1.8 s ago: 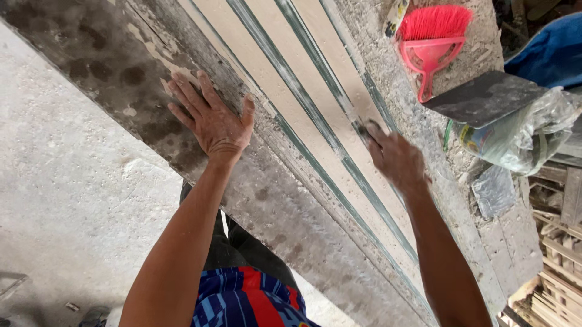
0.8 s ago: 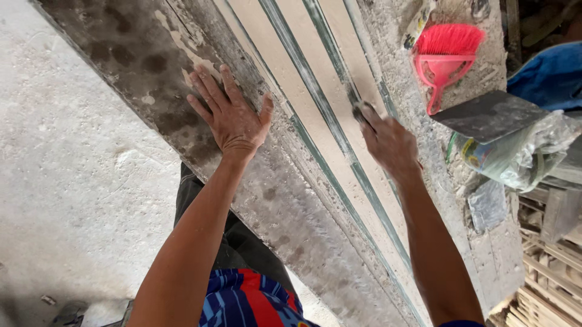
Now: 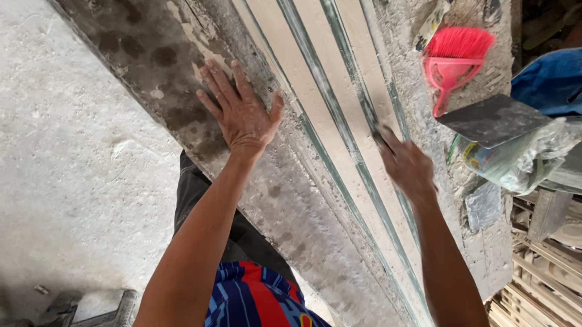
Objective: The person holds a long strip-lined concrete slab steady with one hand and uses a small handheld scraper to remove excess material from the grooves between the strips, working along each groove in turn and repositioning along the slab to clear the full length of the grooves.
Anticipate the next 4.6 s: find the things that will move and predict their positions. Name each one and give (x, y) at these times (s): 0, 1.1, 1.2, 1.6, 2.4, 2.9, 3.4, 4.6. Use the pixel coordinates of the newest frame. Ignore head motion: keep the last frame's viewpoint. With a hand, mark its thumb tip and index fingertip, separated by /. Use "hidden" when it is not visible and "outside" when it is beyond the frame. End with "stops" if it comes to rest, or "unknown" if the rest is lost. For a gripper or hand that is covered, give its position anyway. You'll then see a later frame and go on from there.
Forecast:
small metal scraper: (382, 139) (364, 93) (352, 74) (358, 72) (375, 116) (404, 213) (374, 157) (397, 101)
left hand: (277, 92)/(231, 63) (279, 89)/(234, 59) (279, 91)/(235, 62) (279, 91)/(235, 62) (278, 96)/(235, 66) (275, 97)/(224, 66) (273, 98)/(221, 69) (276, 92)/(229, 64)
right hand: (382, 149)/(384, 128) (366, 102)/(366, 84) (361, 91)/(361, 74) (360, 81)/(362, 59) (377, 121)/(379, 103) (403, 220)/(407, 209) (372, 165)/(377, 151) (398, 102)/(397, 89)

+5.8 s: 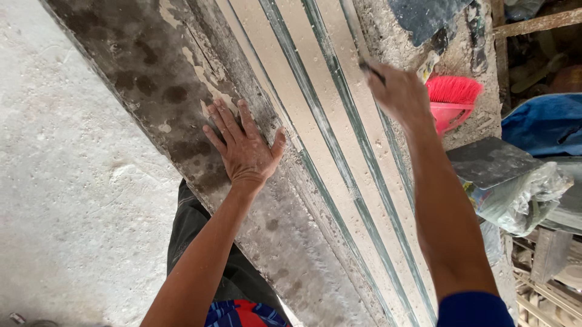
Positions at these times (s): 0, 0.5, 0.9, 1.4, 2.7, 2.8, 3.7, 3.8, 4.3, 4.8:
small metal scraper: (371, 72) (381, 83) (385, 91) (405, 150) (437, 248) (427, 238) (347, 167) (345, 200) (304, 123) (302, 101)
left hand: (280, 128)/(239, 101) (279, 126)/(238, 99) (281, 129)/(238, 101) (280, 132)/(238, 103) (278, 134)/(239, 107) (279, 135)/(239, 108) (283, 129)/(246, 102) (285, 128)/(250, 101) (283, 124)/(258, 98) (259, 114)/(238, 84)
right hand: (374, 78)/(374, 67) (381, 87)/(379, 72) (381, 91)/(382, 74) (400, 150)/(400, 135) (432, 248)/(437, 237) (424, 243)/(430, 231) (349, 179)/(353, 162) (343, 208)/(348, 193) (304, 135)/(307, 112) (303, 114)/(308, 96)

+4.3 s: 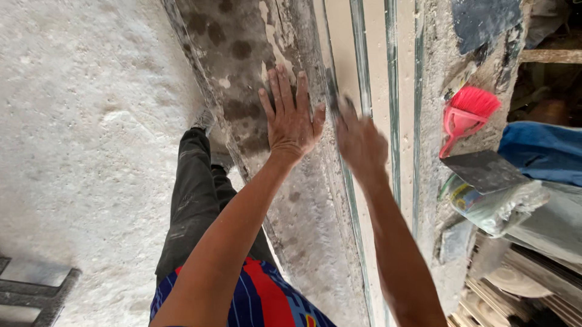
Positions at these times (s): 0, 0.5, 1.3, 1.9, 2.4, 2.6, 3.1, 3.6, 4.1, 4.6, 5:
small metal scraper: (338, 107) (339, 85) (341, 98) (325, 32) (324, 11) outside outside (384, 167) (358, 106) (348, 90) (363, 130)
left hand: (321, 104)/(299, 72) (310, 91)/(292, 55) outside outside outside outside (257, 0)/outside (260, 8)/outside (257, 7)/outside (252, 2)/outside (253, 3)/outside
right hand: (337, 119)/(343, 96) (340, 98)/(345, 80) (336, 100)/(344, 79) (320, 35)/(328, 11) (321, 13)/outside outside outside (379, 169)/(385, 157) (358, 116)/(362, 99) (350, 104)/(353, 91) (360, 132)/(365, 115)

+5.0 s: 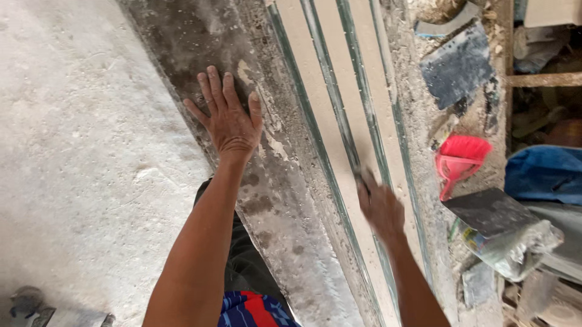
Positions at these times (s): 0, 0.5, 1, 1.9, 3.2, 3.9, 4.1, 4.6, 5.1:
small metal scraper: (363, 180) (351, 154) (339, 105) (321, 20) (380, 132) (420, 219) (416, 161) (404, 131) (401, 101)
right hand: (360, 182)/(364, 165) (349, 155)/(352, 138) (337, 107)/(339, 93) (324, 26)/(321, 16) (377, 130)/(374, 118) (416, 224)/(419, 211) (413, 164)/(412, 152) (401, 132)/(399, 121) (399, 103)/(397, 90)

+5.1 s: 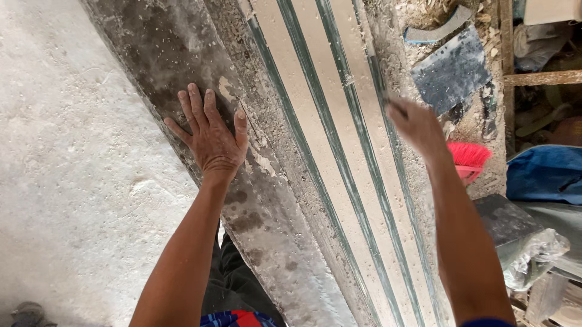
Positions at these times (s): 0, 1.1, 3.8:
small metal scraper: (395, 107) (394, 117) outside
left hand: (238, 111)/(208, 91) (236, 113)/(203, 93) (285, 138)/(287, 119)
right hand: (392, 110)/(390, 97) (387, 122)/(385, 108) outside

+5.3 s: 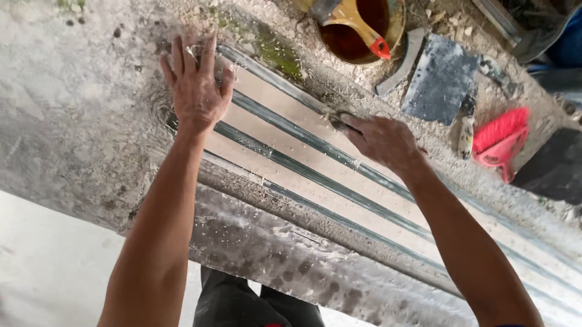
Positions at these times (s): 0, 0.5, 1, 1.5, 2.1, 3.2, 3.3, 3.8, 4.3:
small metal scraper: (342, 123) (326, 109) (307, 83) (305, 81) (294, 62) (309, 75) (333, 86) (297, 70) (282, 58)
left hand: (229, 68)/(210, 34) (225, 65)/(207, 44) (223, 59)/(208, 41) (223, 51)/(207, 31) (220, 43)/(204, 25) (223, 38)/(206, 24) stops
right hand: (350, 137)/(347, 121) (341, 117)/(338, 108) (321, 90)/(317, 80) (321, 92)/(317, 79) (304, 68)/(300, 58) (313, 78)/(310, 67) (331, 90)/(328, 78) (294, 72)/(292, 58) (280, 56)/(281, 47)

